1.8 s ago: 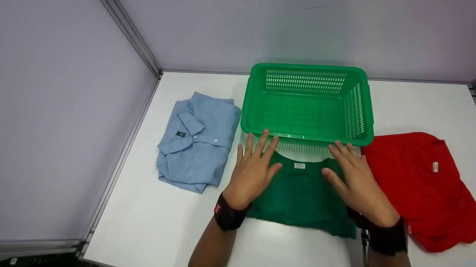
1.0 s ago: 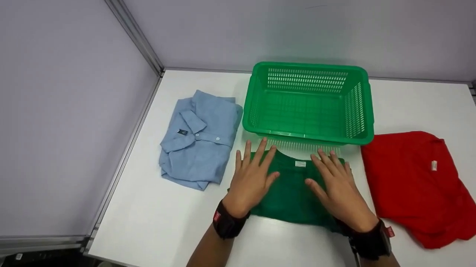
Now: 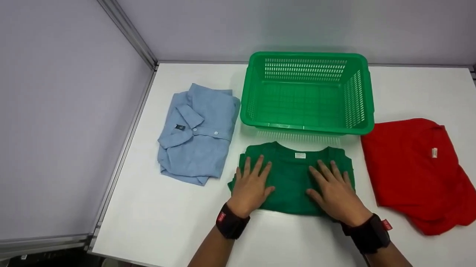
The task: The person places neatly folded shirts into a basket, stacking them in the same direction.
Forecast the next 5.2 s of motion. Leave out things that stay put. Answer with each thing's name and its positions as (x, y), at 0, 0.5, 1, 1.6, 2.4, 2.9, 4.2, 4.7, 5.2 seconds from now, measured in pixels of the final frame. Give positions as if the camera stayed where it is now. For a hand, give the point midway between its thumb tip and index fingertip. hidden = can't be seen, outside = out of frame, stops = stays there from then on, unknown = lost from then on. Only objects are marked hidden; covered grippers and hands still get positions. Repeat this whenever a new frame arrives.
left hand: (273, 174) (272, 177) (269, 174) (249, 173) (248, 166) (252, 182) (255, 169) (264, 175) (260, 171)
right hand: (308, 177) (309, 180) (318, 177) (341, 172) (344, 173) (345, 181) (334, 175) (334, 177) (346, 176)

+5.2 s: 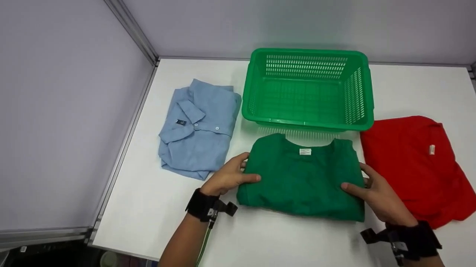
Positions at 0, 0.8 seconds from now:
green folded t-shirt: (302, 179) (314, 140)
left hand: (261, 166) (259, 121)
right hand: (345, 171) (370, 135)

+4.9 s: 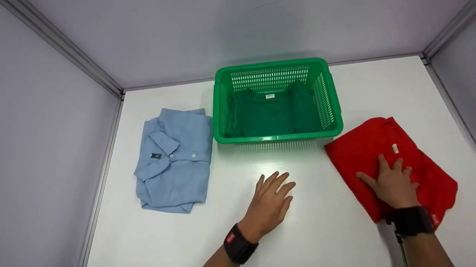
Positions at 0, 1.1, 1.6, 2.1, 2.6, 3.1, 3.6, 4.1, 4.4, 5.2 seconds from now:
red folded t-shirt: (389, 172) (362, 198) (335, 200) (320, 203) (317, 204) (316, 203) (311, 202) (298, 196) (290, 194) (284, 193)
left hand: (292, 189) (304, 197) (306, 203) (298, 204) (303, 206) (303, 207) (298, 207) (287, 202) (282, 200) (276, 200)
right hand: (369, 166) (339, 199) (312, 204) (299, 208) (329, 211) (326, 213) (321, 209) (308, 203) unknown

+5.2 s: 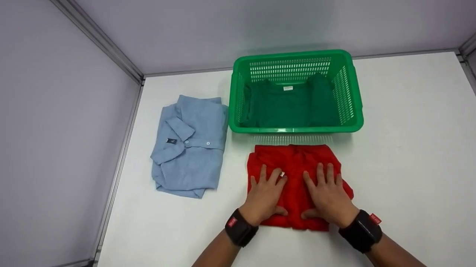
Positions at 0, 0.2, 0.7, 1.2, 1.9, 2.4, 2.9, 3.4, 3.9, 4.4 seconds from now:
left hand: (287, 193) (287, 192) (285, 193) (282, 187) (267, 170) (247, 162) (254, 164) (255, 164) (254, 165) (254, 169)
right hand: (303, 192) (303, 193) (302, 190) (304, 186) (327, 171) (339, 163) (327, 166) (318, 165) (323, 166) (333, 171)

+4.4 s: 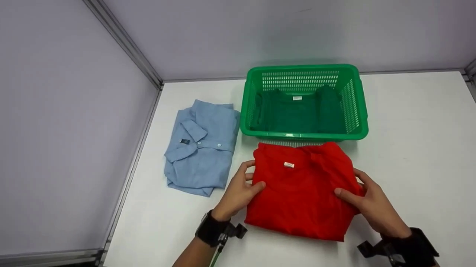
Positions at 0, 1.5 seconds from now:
red folded t-shirt: (302, 191) (310, 129)
left hand: (262, 170) (264, 111)
right hand: (338, 177) (351, 116)

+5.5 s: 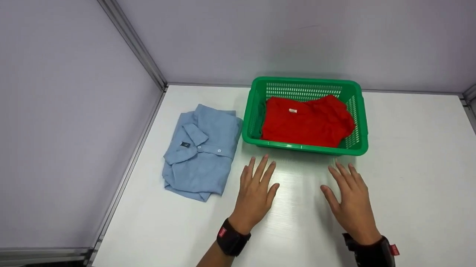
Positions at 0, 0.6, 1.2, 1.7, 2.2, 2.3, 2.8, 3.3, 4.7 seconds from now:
light blue collared shirt: (202, 152) (202, 152) (202, 152) (202, 164) (202, 175) (203, 177) (209, 184) (212, 187) (215, 188)
left hand: (277, 172) (223, 162) (218, 163) (214, 179) (210, 194) (210, 197) (209, 208) (212, 209) (207, 198)
right hand: (324, 175) (316, 186) (314, 190) (304, 194) (288, 198) (285, 199) (266, 202) (241, 192) (229, 193)

